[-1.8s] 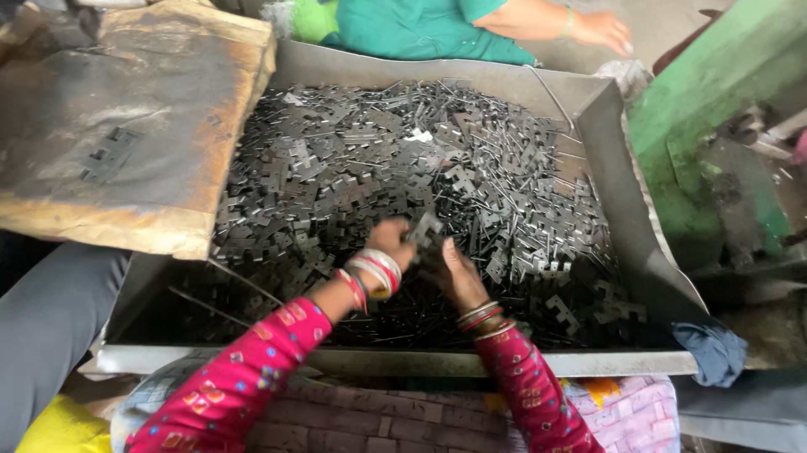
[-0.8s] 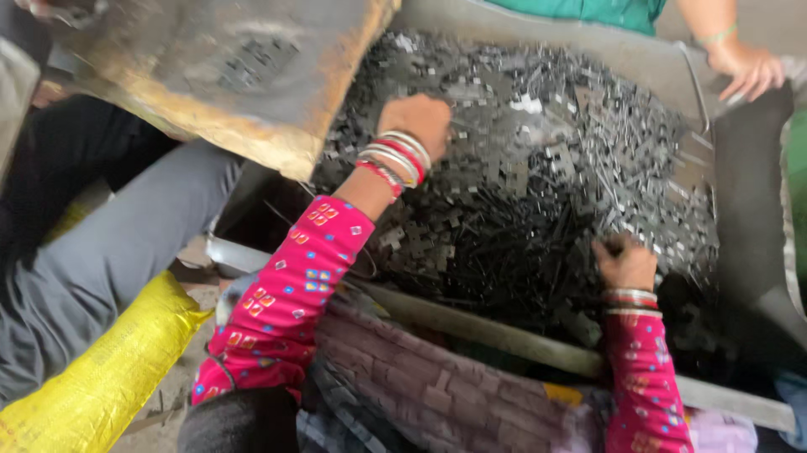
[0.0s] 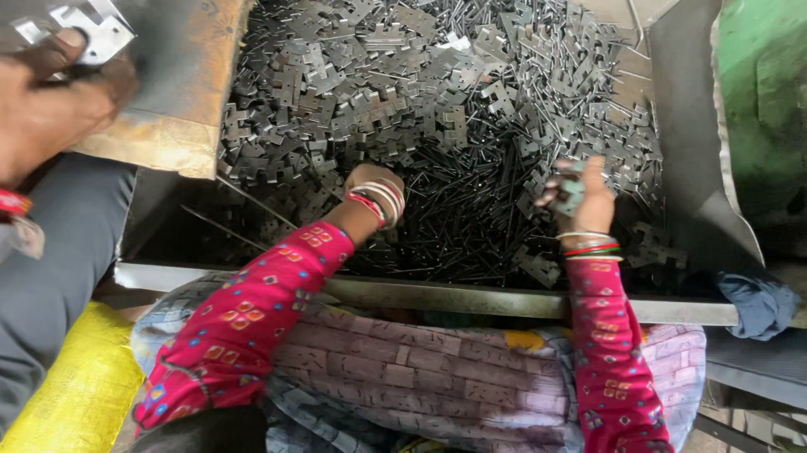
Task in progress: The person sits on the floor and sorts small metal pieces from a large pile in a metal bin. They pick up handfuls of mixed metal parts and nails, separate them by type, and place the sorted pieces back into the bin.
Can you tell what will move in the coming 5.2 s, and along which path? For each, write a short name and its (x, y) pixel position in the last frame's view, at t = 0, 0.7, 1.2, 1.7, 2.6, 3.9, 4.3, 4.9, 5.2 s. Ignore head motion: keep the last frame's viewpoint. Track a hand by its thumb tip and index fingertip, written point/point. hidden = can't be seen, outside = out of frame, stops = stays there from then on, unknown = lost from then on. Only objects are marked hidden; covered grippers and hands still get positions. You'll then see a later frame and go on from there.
notched steel hinge leaf: (570, 191) (497, 199) (512, 185) (552, 202) (446, 159) hidden hidden hidden hidden
notched steel hinge leaf: hidden (459, 141) (438, 153) (445, 150) (444, 149) hidden hidden hidden hidden
notched steel hinge leaf: hidden hidden hidden hidden hidden (572, 181) (545, 182) (500, 185) (536, 192)
notched steel hinge leaf: hidden hidden hidden hidden hidden hidden hidden (432, 183) (445, 138)
left hand: (386, 203)/(381, 199) (451, 160)/(458, 130) (442, 149)/(443, 142) (449, 138)/(451, 135) (428, 160)/(433, 137) (400, 221)/(398, 220) (403, 216)/(405, 213) (424, 169)/(423, 152) (430, 152)/(438, 129)
right hand: (596, 165)/(562, 169) (480, 209)/(493, 197) (494, 192)/(498, 187) (562, 167)/(553, 170) (519, 190)/(536, 180) (591, 155)/(574, 162) (432, 249)/(436, 231) (479, 191)/(476, 188) (540, 162)/(531, 161)

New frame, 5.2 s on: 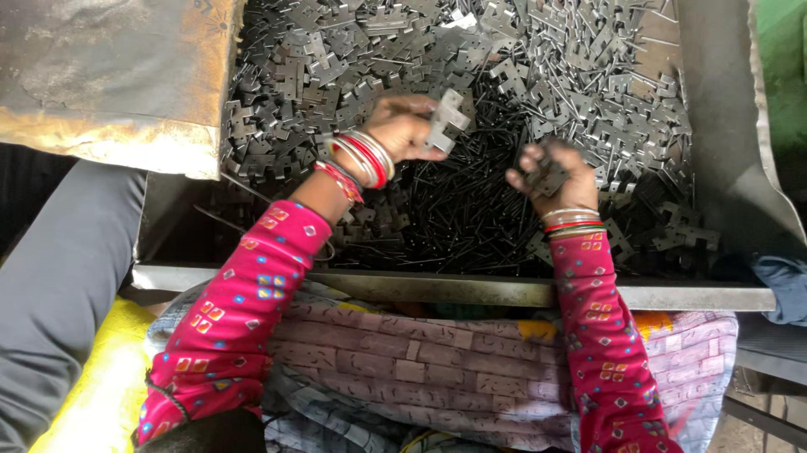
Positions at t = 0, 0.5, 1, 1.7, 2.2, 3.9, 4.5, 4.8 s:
notched steel hinge leaf: (549, 175) (448, 121) (324, 92) (135, 48) (135, 48) hidden hidden hidden
notched steel hinge leaf: (448, 121) (440, 114) (314, 86) (119, 44) (119, 44) hidden hidden hidden
notched steel hinge leaf: hidden hidden hidden (650, 161) (517, 177) hidden hidden hidden
notched steel hinge leaf: hidden hidden hidden hidden hidden hidden (672, 201) (604, 198)
left hand: (435, 135)/(444, 111) (408, 139)/(409, 129) (156, 10)/(125, 13) (414, 167)/(414, 165) (481, 199)/(476, 188) unknown
right hand: (554, 141)/(545, 141) (482, 176)/(485, 163) (541, 206)/(557, 198) (699, 148)/(662, 149) (512, 181)/(515, 168) (571, 215)/(576, 206) (736, 177)/(682, 177) (635, 160)/(600, 172)

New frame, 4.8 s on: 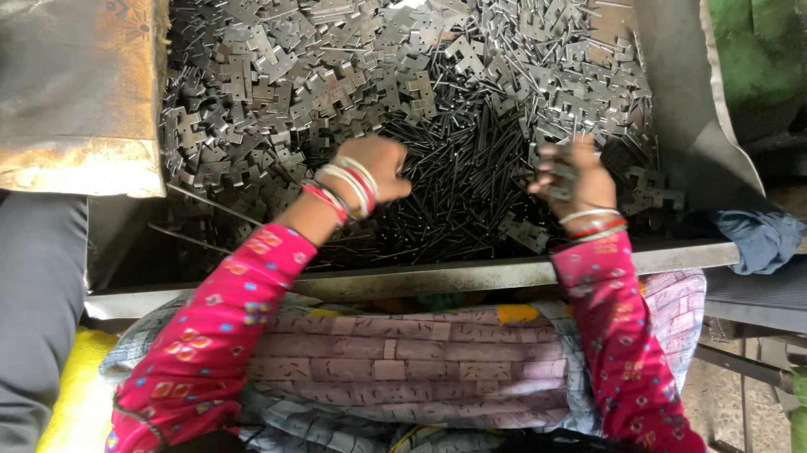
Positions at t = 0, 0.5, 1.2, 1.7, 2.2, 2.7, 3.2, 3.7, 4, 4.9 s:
notched steel hinge leaf: (562, 176) (472, 148) (449, 183) hidden hidden hidden hidden hidden hidden hidden
notched steel hinge leaf: hidden (388, 91) (442, 179) hidden hidden hidden hidden hidden hidden hidden
notched steel hinge leaf: hidden hidden hidden hidden hidden (521, 176) (564, 144) (501, 194) (480, 211) (462, 191)
notched steel hinge leaf: hidden hidden hidden hidden hidden hidden hidden (427, 169) (416, 136) (456, 189)
notched steel hinge leaf: (523, 232) (523, 232) (523, 232) (523, 232) (515, 229) (512, 198) (484, 184) stops
left hand: (402, 188)/(390, 177) (364, 49)/(381, 71) (444, 181)/(446, 160) (132, 19)/(101, 9) (245, 52)/(218, 32) (370, 234)/(374, 219) (399, 197)/(397, 189) (439, 153)/(430, 147) (410, 142)/(413, 114) (457, 204)/(445, 174)
right hand: (588, 135)/(556, 150) (451, 158)/(466, 161) (458, 151)/(435, 155) (541, 191)/(550, 172) (518, 241)/(529, 220) (521, 187)/(528, 171) (586, 164)/(582, 145) (478, 232)/(497, 213) (480, 225)/(491, 210) (488, 157)/(437, 166)

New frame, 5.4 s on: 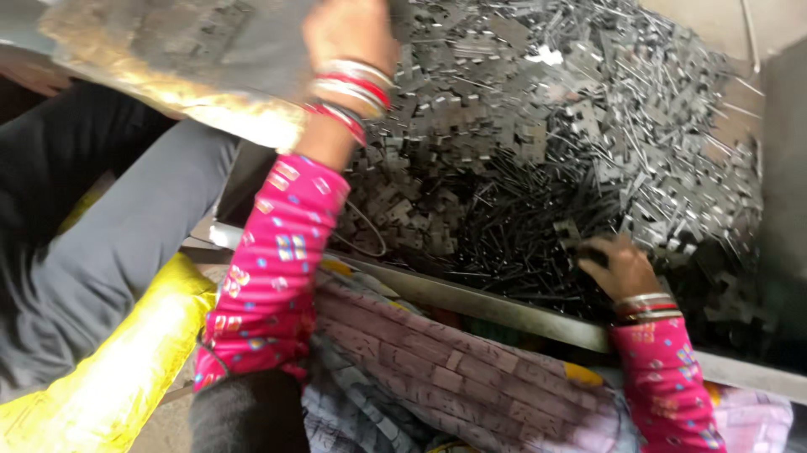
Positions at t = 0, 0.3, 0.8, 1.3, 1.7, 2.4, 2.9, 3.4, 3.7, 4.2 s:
notched steel hinge leaf: (570, 237) (573, 243) (620, 237) (637, 257) (501, 228) (579, 229) (535, 152) (434, 108) (371, 81) (262, 33)
notched steel hinge leaf: hidden hidden hidden hidden hidden (521, 135) (532, 146) (425, 102) (360, 75) (249, 29)
notched steel hinge leaf: hidden hidden hidden hidden hidden hidden hidden hidden (671, 209) (710, 228)
left hand: (372, 36)/(370, 32) (215, 10)/(213, 3) (477, 188)/(479, 177) (461, 224)/(464, 218) (448, 238)/(450, 229) (531, 144)/(531, 134) (510, 155)/(516, 145) (288, 11)/(288, 19) (480, 167)/(480, 166) (453, 238)/(453, 228)
right hand: (578, 261)/(585, 237) (581, 273)/(588, 245) (663, 232)/(658, 231) (645, 227)/(636, 228) (501, 230)/(513, 221) (597, 207)/(581, 198) (588, 216)/(611, 203) (638, 237)/(645, 214) (662, 212)/(665, 201) (732, 220)/(720, 208)

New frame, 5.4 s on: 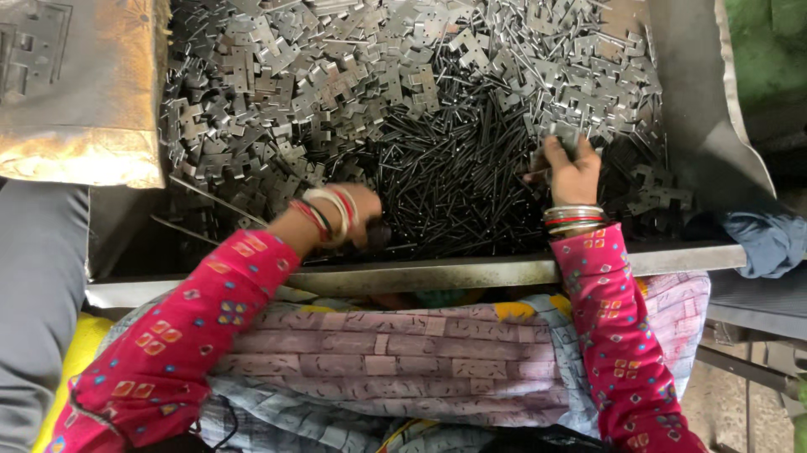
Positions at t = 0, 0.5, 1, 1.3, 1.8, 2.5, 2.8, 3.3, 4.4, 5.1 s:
notched steel hinge leaf: (564, 145) (501, 162) (573, 137) (512, 174) hidden hidden hidden hidden hidden hidden
notched steel hinge leaf: hidden (369, 126) (375, 92) (413, 125) hidden hidden hidden hidden hidden hidden
notched steel hinge leaf: hidden hidden hidden hidden hidden hidden (541, 140) (592, 111) (564, 129) (384, 88)
rusty hinge leaf: hidden hidden hidden hidden hidden hidden hidden hidden (423, 106) (373, 80)
left hand: (359, 244)/(363, 221) (375, 138)/(365, 126) (356, 96)/(360, 70) (410, 125)/(417, 113) (262, 76)/(257, 71) (382, 149)/(383, 147) (403, 157)/(405, 149) (391, 159)/(390, 138) (412, 109)/(416, 92) (365, 106)/(364, 91)
right hand: (549, 139)/(545, 141) (490, 173)/(509, 163) (562, 120)/(556, 124) (514, 148)/(506, 142) (500, 154)/(510, 138) (538, 156)/(554, 135) (566, 122)/(587, 120) (565, 113)/(562, 108) (587, 95)/(567, 105) (503, 145)/(515, 132)

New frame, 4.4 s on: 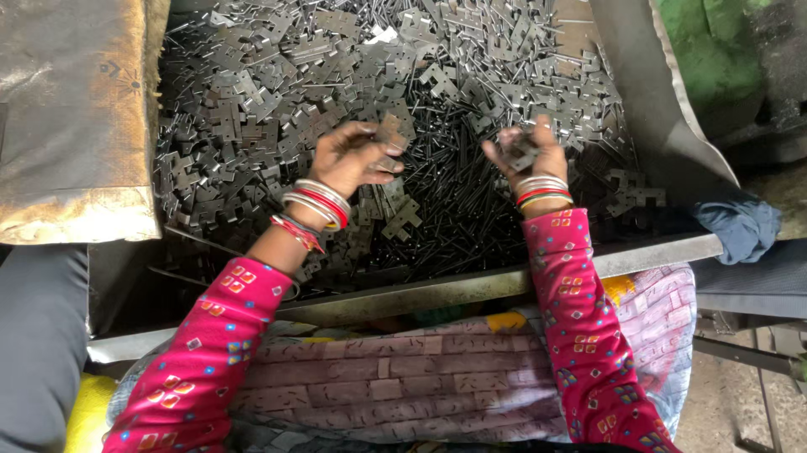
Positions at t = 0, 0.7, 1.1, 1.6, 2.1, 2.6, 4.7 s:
notched steel hinge leaf: (521, 150) (352, 129) (260, 130) (156, 131) (39, 132) hidden hidden
rusty hinge leaf: (390, 141) (341, 122) (262, 94) (147, 113) (18, 136) hidden hidden
notched steel hinge leaf: hidden hidden hidden (484, 186) (541, 111) (443, 171) hidden
left hand: (380, 145)/(382, 129) (337, 146)/(335, 133) (256, 122)/(247, 101) (63, 101)/(38, 87) (389, 219)/(400, 201) (407, 214)/(410, 207) (121, 89)/(108, 67)
right hand: (537, 118)/(522, 128) (470, 168)/(480, 156) (495, 186)/(505, 172) (484, 174)/(485, 168) (547, 127)/(556, 110) (451, 175)/(450, 162) (518, 205)/(521, 194)

